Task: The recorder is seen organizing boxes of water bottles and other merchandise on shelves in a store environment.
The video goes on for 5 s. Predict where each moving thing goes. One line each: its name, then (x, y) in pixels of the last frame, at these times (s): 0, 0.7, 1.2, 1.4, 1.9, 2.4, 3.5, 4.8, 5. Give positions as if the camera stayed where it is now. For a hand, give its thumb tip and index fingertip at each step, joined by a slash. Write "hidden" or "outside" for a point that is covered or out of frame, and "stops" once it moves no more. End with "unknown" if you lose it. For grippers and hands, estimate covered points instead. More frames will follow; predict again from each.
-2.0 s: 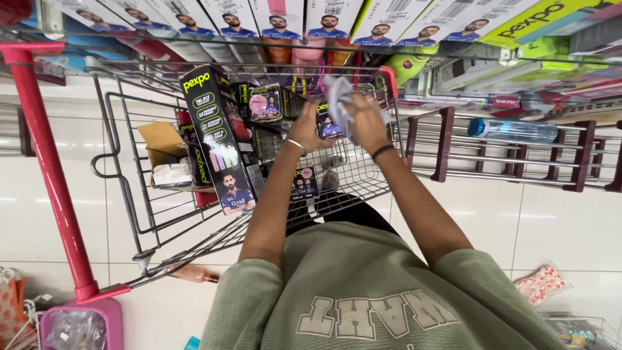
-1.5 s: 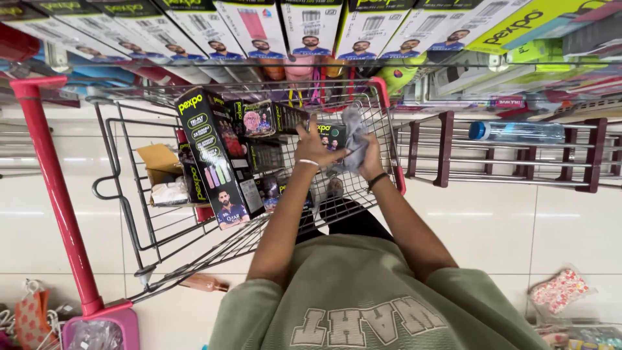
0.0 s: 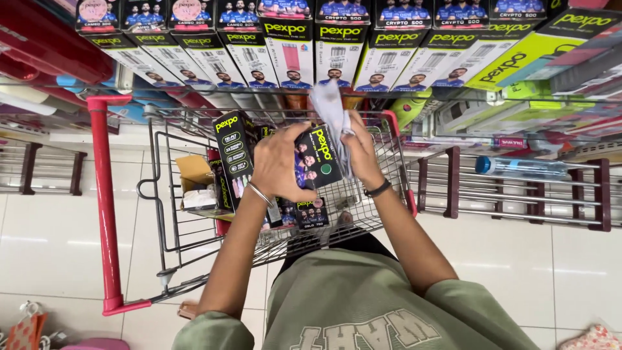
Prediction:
grey cleaning cloth: (330, 115) (334, 109) (355, 168) (346, 165) (367, 109) (339, 131) (307, 97) (343, 152) (332, 179)
Pexpo Extreme Thermos bottle box: (317, 158) (314, 149) (317, 123) (306, 108) (273, 117) (259, 115) (288, 119) (242, 116) (250, 113)
left hand: (316, 187)/(306, 126) (307, 178)/(288, 122) (285, 174)/(266, 76) (275, 145)/(229, 94) (262, 151)/(265, 139) (242, 155)/(243, 147) (303, 158)/(289, 133) (231, 150)/(239, 118) (242, 144)/(245, 120)
right hand: (343, 137)/(333, 123) (347, 125)/(343, 124) (377, 131)/(356, 123) (385, 136)/(369, 120) (378, 95)/(365, 91) (340, 133)/(357, 113) (298, 135)/(307, 72) (340, 125)/(324, 119) (341, 143)/(321, 143)

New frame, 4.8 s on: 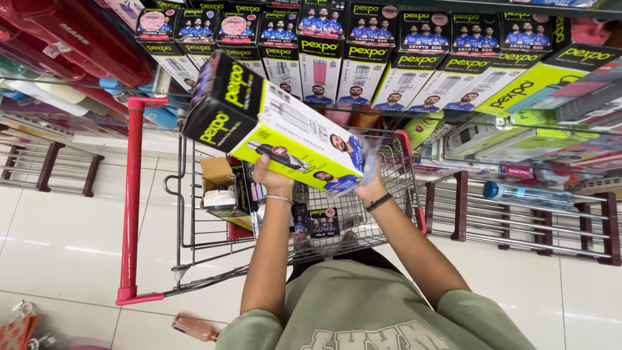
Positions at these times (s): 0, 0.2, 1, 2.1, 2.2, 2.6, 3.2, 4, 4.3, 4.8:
grey cleaning cloth: (368, 165) (354, 191) (300, 144) stops
Pexpo Extreme Thermos bottle box: (277, 126) (282, 125) (214, 123) outside outside outside outside outside outside outside
left hand: (264, 156)/(272, 129) (273, 152)/(275, 131) (219, 161)/(200, 134) (179, 15)/outside outside outside outside outside outside outside
right hand: (363, 142)/(349, 136) (362, 158)/(342, 157) (300, 142)/(306, 134) (177, 26)/outside outside outside outside outside outside outside

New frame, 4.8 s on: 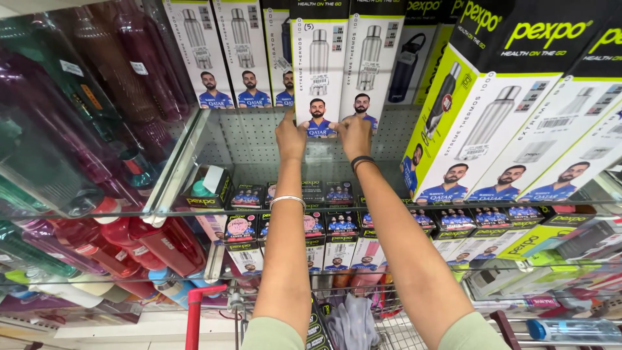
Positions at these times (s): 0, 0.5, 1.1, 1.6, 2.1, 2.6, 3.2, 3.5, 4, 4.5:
grey cleaning cloth: (351, 323) (351, 323) (351, 323) (351, 323) (351, 323) (351, 323) (351, 323) (351, 323) (351, 323) (355, 309)
Pexpo Oslo 750 bottle box: outside outside outside outside outside (418, 301) (328, 170) (331, 134) (346, 153) (343, 154)
left hand: (307, 123)/(295, 105) (307, 127)/(296, 111) (395, 278)/(394, 270) outside outside/(376, 336) outside/(369, 304) (343, 207)/(268, 167) (345, 146)/(271, 111) (356, 165)/(310, 141) (381, 331)/(355, 311)
right hand: (331, 124)/(340, 131) (331, 134)/(340, 133) (410, 283)/(404, 276) outside outside/(404, 330) (441, 316)/(421, 258) (366, 271)/(362, 252) (356, 287)/(356, 274) (358, 290)/(354, 279) (376, 315)/(375, 305)

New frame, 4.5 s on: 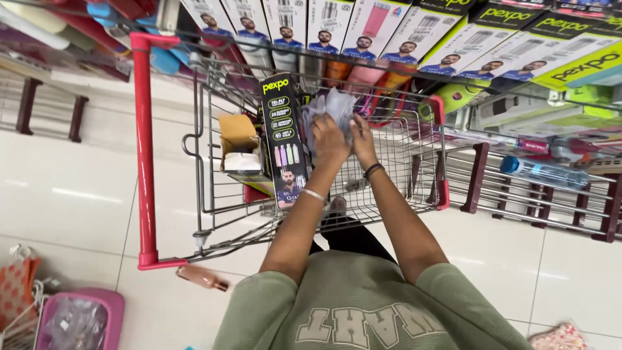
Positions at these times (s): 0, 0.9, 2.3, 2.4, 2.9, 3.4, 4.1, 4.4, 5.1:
grey cleaning cloth: (330, 112) outside outside outside outside hidden hidden outside outside
left hand: (348, 137)/(327, 114) outside unknown
right hand: (351, 122)/(354, 113) (380, 12)/outside outside outside outside unknown

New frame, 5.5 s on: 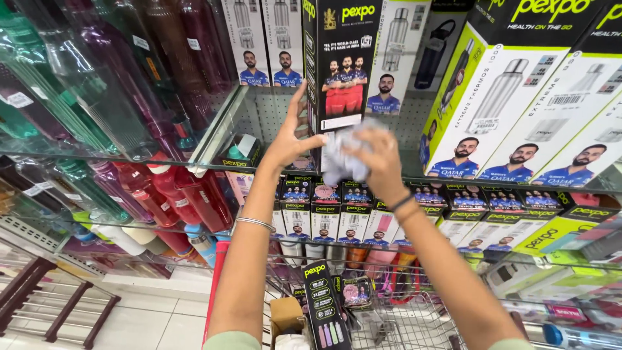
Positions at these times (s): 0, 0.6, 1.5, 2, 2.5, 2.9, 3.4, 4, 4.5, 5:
grey cleaning cloth: (348, 154) (348, 131) (339, 160) (382, 201) (362, 253) (345, 259) (316, 299) (333, 299) stops
Pexpo Oslo 750 bottle box: (342, 76) (332, 70) (317, 81) (272, 147) (288, 172) (282, 175) (284, 173) (367, 161) (420, 111) (416, 98)
left hand: (327, 143)/(302, 83) (303, 125)/(300, 104) (320, 147)/(286, 104) (312, 202)/(297, 171) (327, 222)/(303, 193) (331, 229)/(294, 196) (320, 227)/(281, 198) (342, 204)/(336, 177) (385, 147)/(373, 109) (395, 140)/(378, 105)
right hand: (354, 152)/(344, 142) (355, 131)/(364, 109) (346, 165)/(339, 147) (382, 203)/(384, 188) (374, 236)/(378, 218) (355, 240)/(355, 224) (327, 313)/(328, 290) (398, 202)/(379, 179) (408, 155)/(425, 126) (404, 148)/(434, 125)

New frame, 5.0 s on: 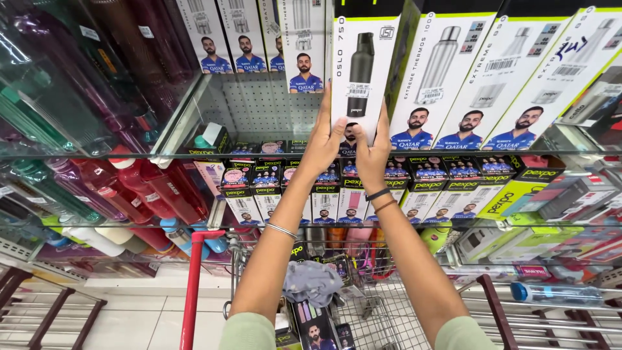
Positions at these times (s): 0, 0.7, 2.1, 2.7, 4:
Pexpo Oslo 750 bottle box: (362, 73) (283, 62) (261, 31) (270, 33) hidden
Pexpo bottle box with black feature panel: (313, 316) (313, 316) (313, 316) (313, 316) (314, 297)
left hand: (345, 116)/(326, 83) (283, 118)/(258, 88) (261, 76)/(244, 55) (264, 76)/(249, 53) (313, 293)/(298, 270)
right hand: (355, 124)/(382, 99) (297, 124)/(307, 102) (279, 88)/(285, 85) (279, 86)/(283, 88) (318, 292)/(320, 265)

